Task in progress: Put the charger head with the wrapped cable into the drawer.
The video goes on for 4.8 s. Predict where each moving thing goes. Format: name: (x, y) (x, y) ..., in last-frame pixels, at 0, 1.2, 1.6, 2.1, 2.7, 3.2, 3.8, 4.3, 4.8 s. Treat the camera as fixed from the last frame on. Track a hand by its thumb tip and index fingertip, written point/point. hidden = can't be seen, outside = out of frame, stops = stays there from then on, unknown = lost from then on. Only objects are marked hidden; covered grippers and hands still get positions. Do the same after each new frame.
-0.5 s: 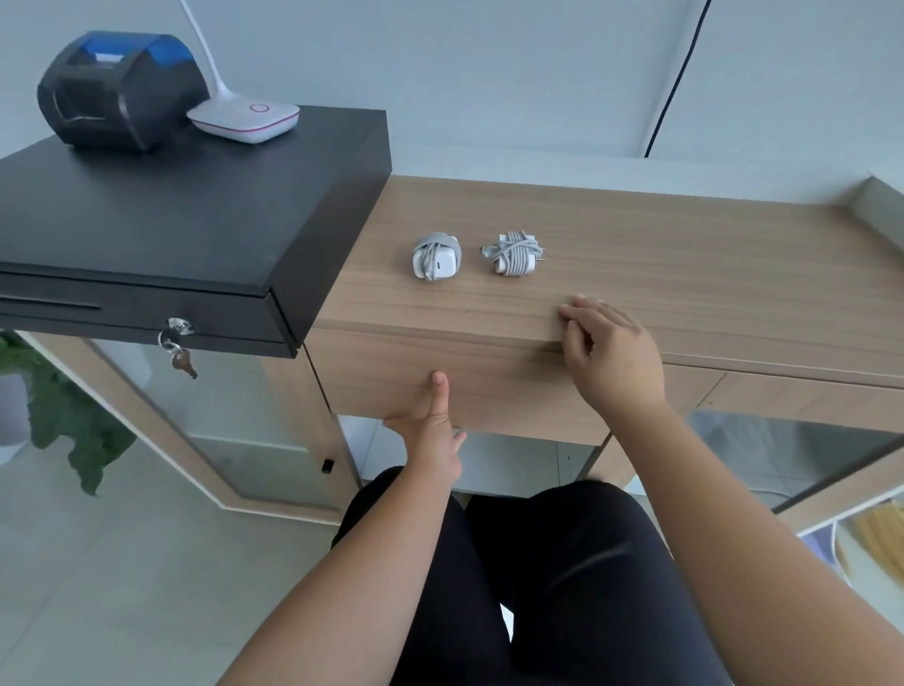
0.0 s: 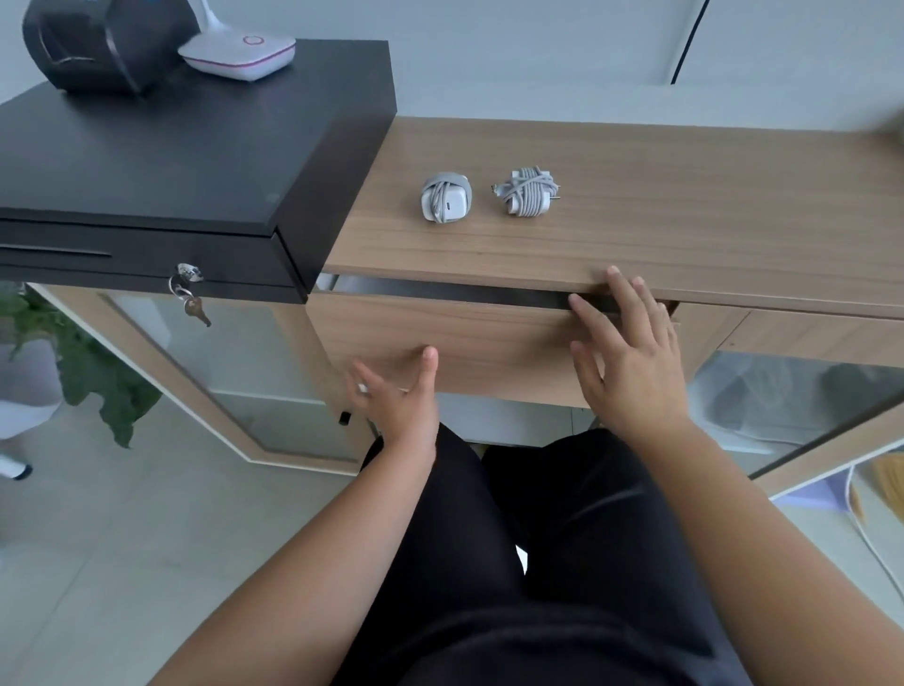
wooden drawer with white interior: (473, 349) (486, 451) stops
white charger with neatly wrapped cable: (446, 198) (446, 198) (446, 198) (449, 192) (461, 208) (486, 340) (498, 392) (495, 409) (493, 392)
white charger with knotted wrapped cable: (528, 192) (528, 192) (528, 192) (533, 193) (564, 213) (572, 315) (558, 411) (561, 414) (586, 400)
left hand: (437, 345)/(360, 358) (457, 342)/(456, 332) (490, 222)/(454, 143) (460, 223)/(459, 160) (474, 243)/(473, 173) (490, 376)/(506, 316) (506, 417)/(509, 372) (500, 431)/(506, 390) (516, 398)/(516, 349)
right hand: (584, 339)/(579, 300) (588, 262)/(582, 207) (534, 227)/(525, 153) (522, 220)/(526, 169) (555, 245)/(556, 186) (566, 345)/(555, 286) (577, 426)/(532, 401) (596, 413)/(518, 387) (606, 455)/(591, 332)

